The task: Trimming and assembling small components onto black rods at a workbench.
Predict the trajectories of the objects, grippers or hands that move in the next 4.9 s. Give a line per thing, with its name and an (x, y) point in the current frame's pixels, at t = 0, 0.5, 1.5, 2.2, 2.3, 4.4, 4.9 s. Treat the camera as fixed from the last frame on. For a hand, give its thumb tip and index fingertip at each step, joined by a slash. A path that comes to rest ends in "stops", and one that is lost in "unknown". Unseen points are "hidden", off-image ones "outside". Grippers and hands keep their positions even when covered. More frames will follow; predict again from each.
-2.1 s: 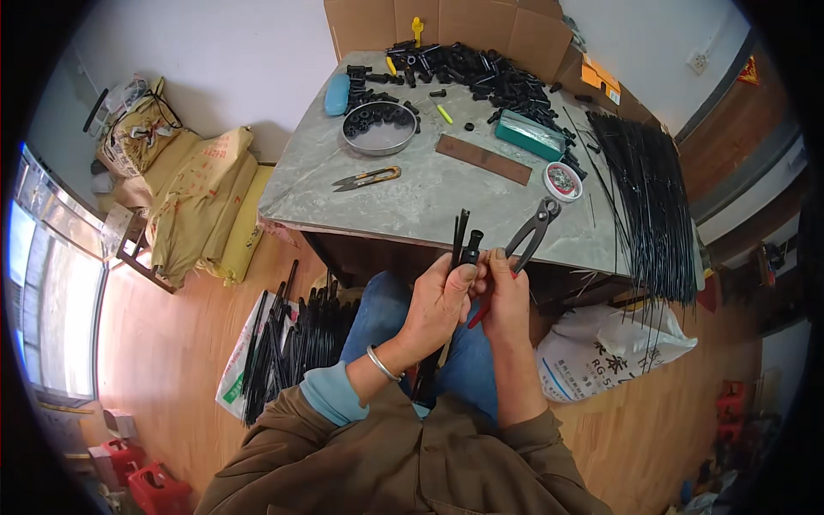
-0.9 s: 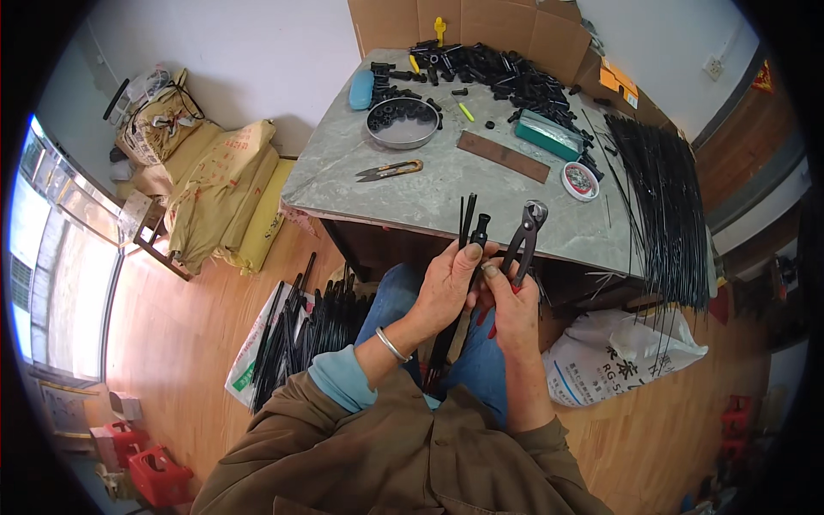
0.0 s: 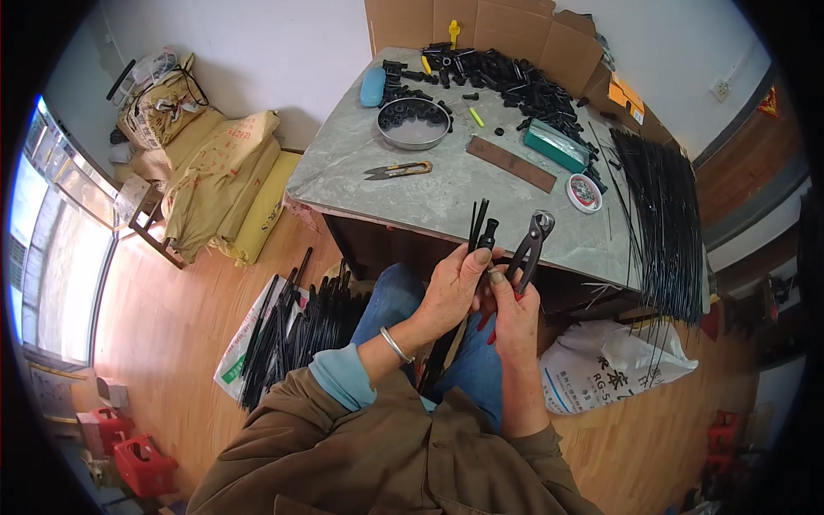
red-handled end-cutting pincers: (524, 260) (525, 261) (513, 343) (524, 339) (528, 341) (526, 225) (542, 217)
bundle of black umbrella ribs: (457, 309) (457, 310) (457, 312) (456, 314) (457, 314) (442, 280) (393, 257)
left hand: (483, 248)/(497, 256) (485, 248)/(496, 256) (486, 251)/(495, 291) (482, 243)/(491, 285) (483, 244)/(492, 286) (481, 218)/(465, 229) (300, 159)/(317, 178)
right hand: (496, 270)/(488, 274) (495, 270)/(488, 274) (506, 356)/(489, 350) (510, 346)/(507, 350) (514, 350)/(509, 353) (512, 238)/(537, 233) (462, 347)/(449, 342)

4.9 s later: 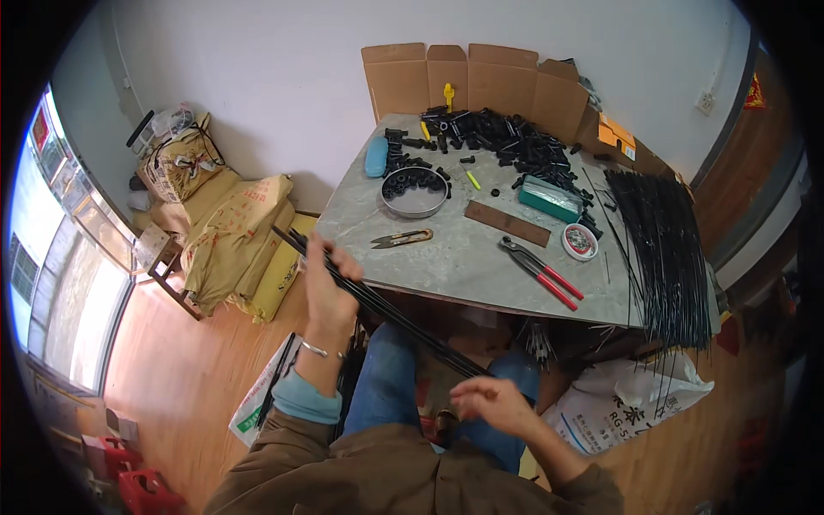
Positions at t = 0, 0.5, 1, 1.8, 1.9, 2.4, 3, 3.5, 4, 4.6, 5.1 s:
bundle of black umbrella ribs: (399, 319) (537, 385) (480, 355) (482, 380) (485, 387) (489, 388) (473, 360) (469, 352) (468, 349) (467, 351) (460, 356)
small black plastic notched cap: hidden hidden hidden hidden hidden hidden hidden hidden (429, 179) (463, 206) (470, 296)
left hand: (312, 231)/(329, 248) (476, 371)/(487, 387) (503, 342)/(506, 328) (475, 322)/(461, 351) (478, 334)/(455, 355) (495, 342)/(495, 350) (489, 336)/(484, 342) (481, 188)/(478, 189) (430, 184)/(428, 174) (463, 209)/(460, 207) (466, 289)/(481, 295)
right hand: (466, 398)/(455, 395) (598, 375)/(586, 376) (469, 356)/(479, 344) (474, 366)/(475, 378) (474, 371)/(477, 384) (496, 356)/(492, 361) (474, 359)/(473, 351) (485, 338)/(481, 333) (477, 333)/(474, 329) (481, 327)/(476, 326) (468, 333)/(464, 335)

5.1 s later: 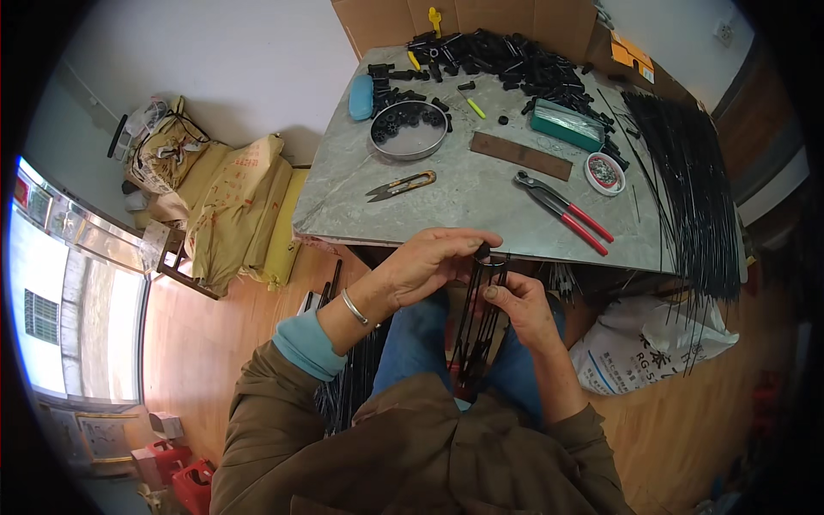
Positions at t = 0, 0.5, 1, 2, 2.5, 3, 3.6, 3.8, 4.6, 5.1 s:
bundle of black umbrella ribs: (478, 319) (473, 326) (476, 328) (496, 335) (505, 357) (502, 346) (500, 347) (499, 348) (501, 354) (487, 348)
small black plastic notched cap: (483, 250) (480, 257) (488, 264) (511, 268) (518, 303) (515, 271) (509, 269) (510, 275) (509, 288) (488, 269)
left hand: (477, 243)/(496, 246) (472, 251)/(483, 249) (480, 256)/(482, 251) (504, 279)/(511, 256) (507, 317)/(524, 299) (516, 278)/(513, 263) (516, 287)/(516, 270) (519, 292)/(517, 275) (524, 309)/(520, 298) (502, 278)/(518, 269)
right hand: (485, 290)/(480, 291) (477, 293)/(474, 296) (479, 295)/(477, 298) (503, 291)/(497, 296) (501, 323)/(505, 329) (502, 294)/(503, 312) (500, 307)/(507, 300) (501, 309)/(506, 301) (512, 305)/(504, 311) (527, 291)/(535, 267)

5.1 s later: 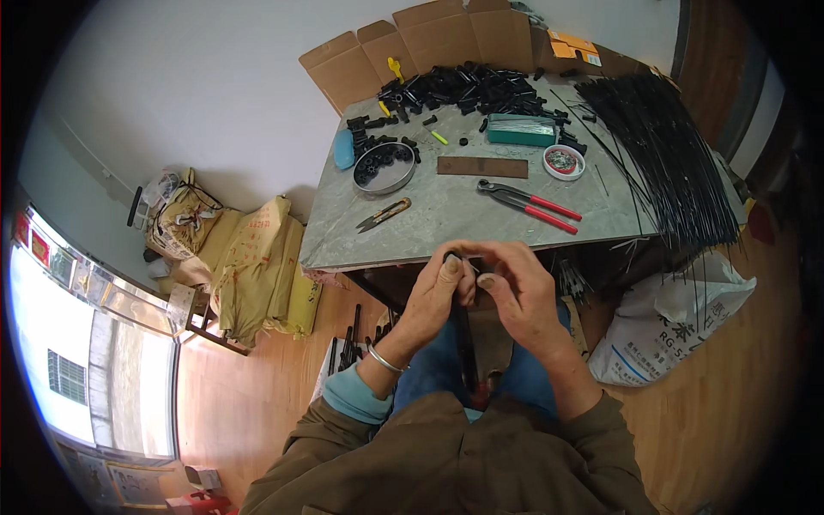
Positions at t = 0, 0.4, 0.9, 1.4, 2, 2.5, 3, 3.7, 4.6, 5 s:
red-handled end-cutting pincers: (527, 202) (527, 202) (527, 202) (537, 202) (519, 273) (521, 273) (512, 300) (494, 306) (495, 346) (499, 332)
bundle of black umbrella ribs: (463, 328) (458, 328) (452, 328) (431, 332) (434, 333) (436, 335) (432, 332) (430, 330) (428, 338) (428, 340)
small black plastic notched cap: (452, 259) (450, 265) (444, 267) (428, 282) (439, 277) (443, 279) (438, 278) (437, 276) (436, 289) (437, 291)
left hand: (461, 261)/(482, 257) (448, 265)/(473, 251) (445, 267)/(462, 272) (406, 262)/(446, 283) (422, 256)/(458, 277) (426, 257)/(460, 278) (419, 252)/(455, 278) (415, 248)/(459, 278) (417, 261)/(458, 294) (418, 261)/(458, 291)
right hand: (488, 269)/(492, 249) (478, 261)/(476, 285) (493, 244)/(495, 265) (542, 212)/(555, 212) (555, 282)/(544, 262) (562, 276)/(547, 261) (526, 327)/(531, 319) (513, 325)/(501, 291) (505, 366)/(503, 369) (506, 339)/(505, 333)

